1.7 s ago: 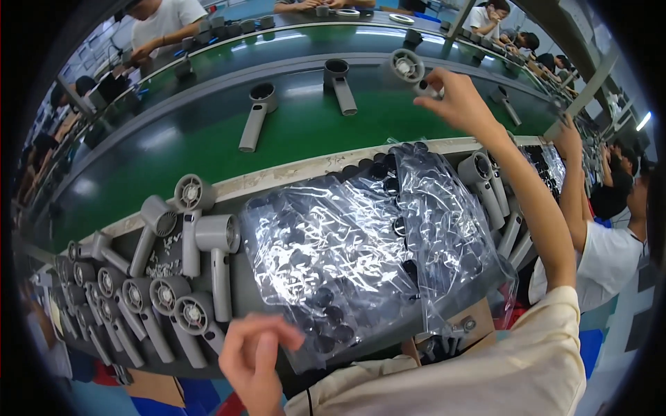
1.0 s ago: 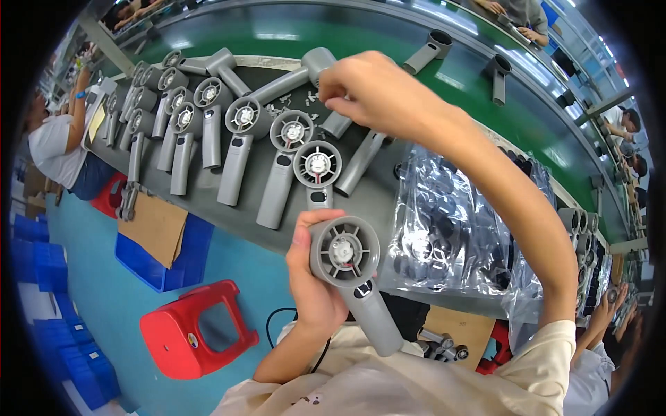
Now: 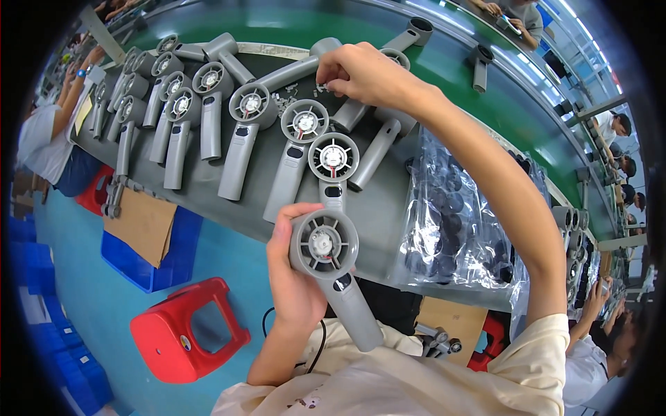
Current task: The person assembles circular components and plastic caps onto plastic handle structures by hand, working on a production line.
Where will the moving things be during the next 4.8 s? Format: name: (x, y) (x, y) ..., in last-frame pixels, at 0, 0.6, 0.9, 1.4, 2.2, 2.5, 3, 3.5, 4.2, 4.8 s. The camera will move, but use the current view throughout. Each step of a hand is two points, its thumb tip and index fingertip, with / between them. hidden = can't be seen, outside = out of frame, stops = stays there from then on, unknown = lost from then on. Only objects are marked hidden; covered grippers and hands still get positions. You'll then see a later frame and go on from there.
gray handheld fan housing: (335, 270) (359, 254) (377, 269) (371, 266) (346, 269) (406, 267) (405, 276) (378, 263) (453, 304) (483, 296)
round black plastic cap: hidden hidden hidden hidden hidden hidden hidden (431, 169) (492, 277) (505, 294)
tiny gray plastic clip: (322, 87) (379, 235) hidden hidden hidden hidden hidden hidden hidden hidden
left hand: (274, 218)/(317, 209) (298, 192)/(349, 190) (315, 205)/(369, 199) (321, 199)/(371, 200) (303, 206)/(344, 215) (387, 210)/(406, 219) (387, 225)/(404, 226) (352, 180)/(394, 193) (455, 224)/(480, 242) (476, 232)/(494, 245)
right hand: (334, 84)/(326, 78) (401, 230)/(398, 214) (401, 264)/(406, 255) (398, 268)/(396, 260) (510, 99)/(512, 145) (494, 192)/(497, 188) (407, 170)/(414, 152) (430, 186)/(434, 153) (486, 290)/(499, 271) (491, 321)/(518, 279)

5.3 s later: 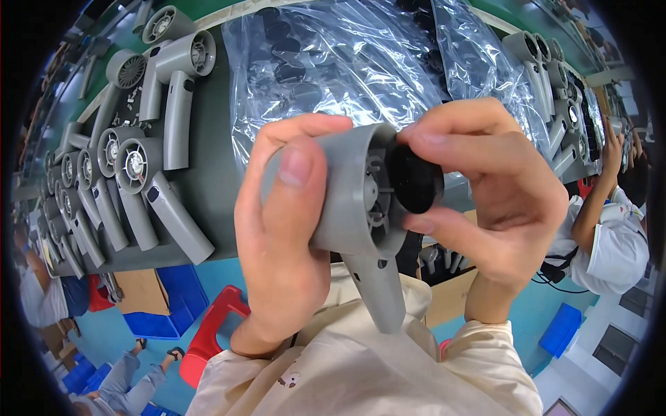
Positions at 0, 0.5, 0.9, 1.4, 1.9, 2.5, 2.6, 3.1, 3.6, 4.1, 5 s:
gray handheld fan housing: (356, 218) (351, 217) (351, 219) (344, 212) (321, 210) (376, 187) (373, 183) (350, 172) (366, 203) (349, 216) (386, 306)
round black plastic cap: (415, 179) (412, 178) (417, 182) (376, 195) (338, 183) (377, 241) (372, 235) (348, 230) (350, 253) (351, 272) (365, 300)
left hand: (234, 145)/(339, 127) (219, 148)/(327, 124) (230, 151)/(326, 126) (246, 148)/(315, 128) (248, 134)/(315, 128) (290, 273)/(302, 134) (330, 263)/(311, 139) (306, 229)/(280, 126) (351, 260)/(310, 148) (343, 318)/(314, 174) (405, 309)/(413, 285)
right hand: (414, 229)/(425, 147) (417, 223)/(426, 149) (418, 221)/(435, 159) (400, 218)/(397, 159) (364, 226)/(344, 170) (378, 290)/(387, 132) (378, 279)/(385, 130) (361, 266)/(397, 107) (366, 271)/(383, 122) (332, 300)/(371, 141) (379, 311)/(394, 262)

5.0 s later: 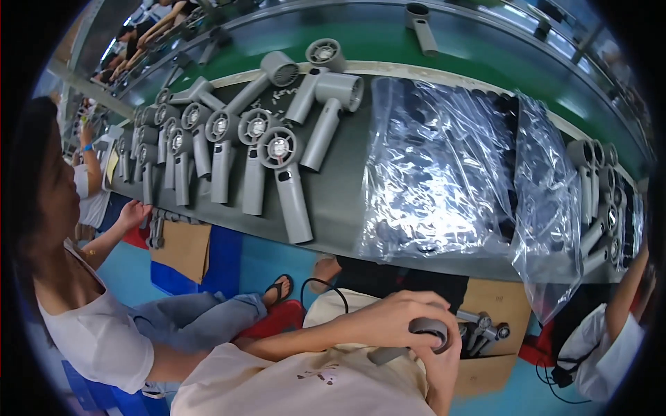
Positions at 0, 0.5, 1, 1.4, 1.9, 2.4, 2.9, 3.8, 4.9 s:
gray handheld fan housing: (418, 338) (433, 303) (397, 339) (431, 341) (516, 357) (472, 302) (463, 272) (488, 304) (540, 368)
round black plastic cap: (422, 304) (417, 320) (387, 352) (426, 343) (442, 340) (470, 333) (451, 305) hidden hidden
left hand: (435, 342)/(447, 326) (424, 328)/(445, 289) (393, 363)/(414, 344) (428, 348)/(442, 327) (439, 408)/(463, 364) (463, 344)/(456, 236) (433, 293)/(438, 249) (463, 331)/(462, 263) (544, 259)/(538, 263)
right hand: (412, 339)/(436, 307) (406, 329)/(432, 277) (377, 359)/(400, 320) (420, 350)/(432, 319) (481, 403)/(541, 335) (472, 329)/(502, 281) (447, 312)/(509, 255) (458, 320)/(500, 269) (554, 354)/(561, 341)

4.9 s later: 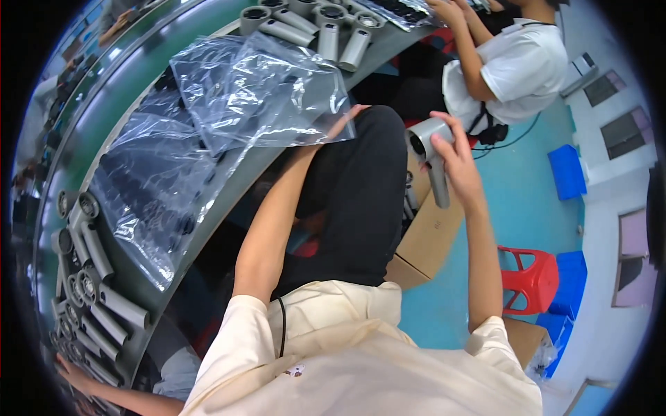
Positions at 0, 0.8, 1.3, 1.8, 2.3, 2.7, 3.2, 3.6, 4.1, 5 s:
gray handheld fan housing: (433, 151) (488, 115) (462, 207) (402, 205) (142, 59) (128, 79) (119, 85) stops
gray handheld fan housing: (87, 229) (87, 229) (87, 229) (87, 229) (87, 229) (88, 241) (83, 233) (146, 239) (100, 297) (97, 248)
round black plastic cap: hidden hidden (455, 191) (400, 190) (109, 47) (106, 68) hidden hidden hidden hidden
left hand: (338, 102)/(343, 110) (418, 126)/(418, 133) (422, 171)/(420, 151) (399, 189)/(383, 156) (91, 232)/(75, 240) (98, 252)/(83, 255) (85, 246)/(81, 249) (150, 250)/(143, 250) (102, 305)/(98, 300) (96, 257)/(99, 257)
right hand: (429, 127)/(423, 113) (467, 109)/(472, 102) (487, 164)/(468, 165) (395, 250)/(406, 218) (119, 72)/(138, 57) (114, 83)/(123, 73) (205, 177)/(187, 159) (139, 89)/(132, 91) (81, 274)/(82, 273) (84, 155)/(81, 151)

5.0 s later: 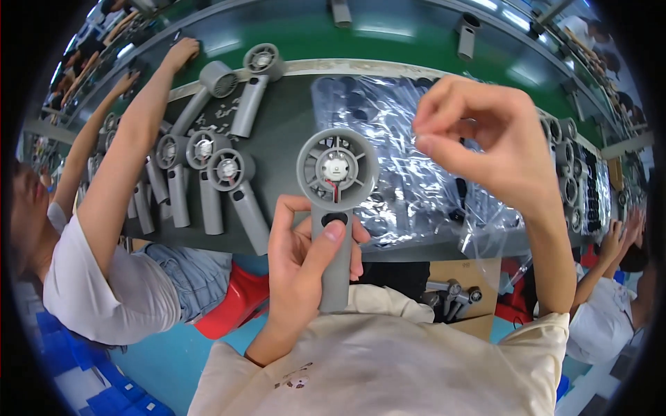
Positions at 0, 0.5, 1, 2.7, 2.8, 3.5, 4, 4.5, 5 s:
gray handheld fan housing: (336, 203) (365, 197) (367, 187) (398, 183) (398, 182) (369, 187) (371, 190) (368, 176) (371, 183)
tiny gray plastic clip: (415, 139) (388, 219) (409, 220) hidden hidden hidden hidden hidden hidden
left hand: (340, 221)/(328, 207) (391, 229)/(359, 201) (398, 224)/(363, 191) (412, 192)/(392, 184) (409, 192)/(389, 184) (379, 197)/(366, 186) (378, 198)/(365, 188) (358, 173)/(365, 182) (378, 187)/(359, 157)
right hand: (424, 149)/(429, 145) (432, 242)/(415, 234) (426, 235)/(422, 221) (457, 207)/(465, 200) (458, 204)/(465, 196) (451, 155)/(458, 142) (448, 162)/(457, 142) (457, 145)/(461, 138) (453, 163)/(455, 150)

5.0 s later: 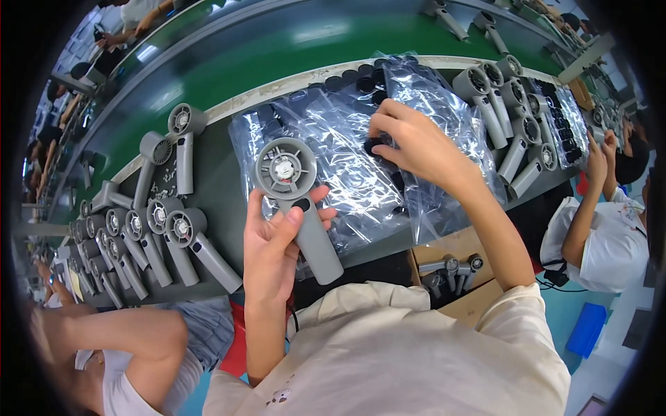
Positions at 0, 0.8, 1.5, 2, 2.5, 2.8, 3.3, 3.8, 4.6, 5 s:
gray handheld fan housing: (297, 200) (345, 234) (343, 249) (336, 246) (334, 243) (349, 237) (339, 228) (340, 226) (348, 223) (342, 236)
round black plastic cap: (375, 147) (421, 214) (395, 220) (369, 224) (354, 224) (352, 211) (341, 255) (347, 251) (352, 235) (351, 278)
left hand: (296, 204)/(280, 178) (377, 273)/(267, 172) (419, 301)/(258, 182) (402, 293)/(264, 186) (385, 276)/(275, 184) (372, 263)/(277, 171) (367, 277)/(296, 178) (345, 265)/(300, 196) (353, 257)/(306, 190) (354, 304)/(301, 216)
right hand: (382, 147)/(380, 133) (427, 248)/(420, 163) (402, 254)/(411, 200) (390, 256)/(383, 204) (368, 246)/(360, 207) (374, 208)/(370, 156) (354, 270)/(360, 184) (352, 270)/(358, 183) (351, 248)/(360, 175) (343, 275)/(358, 197)

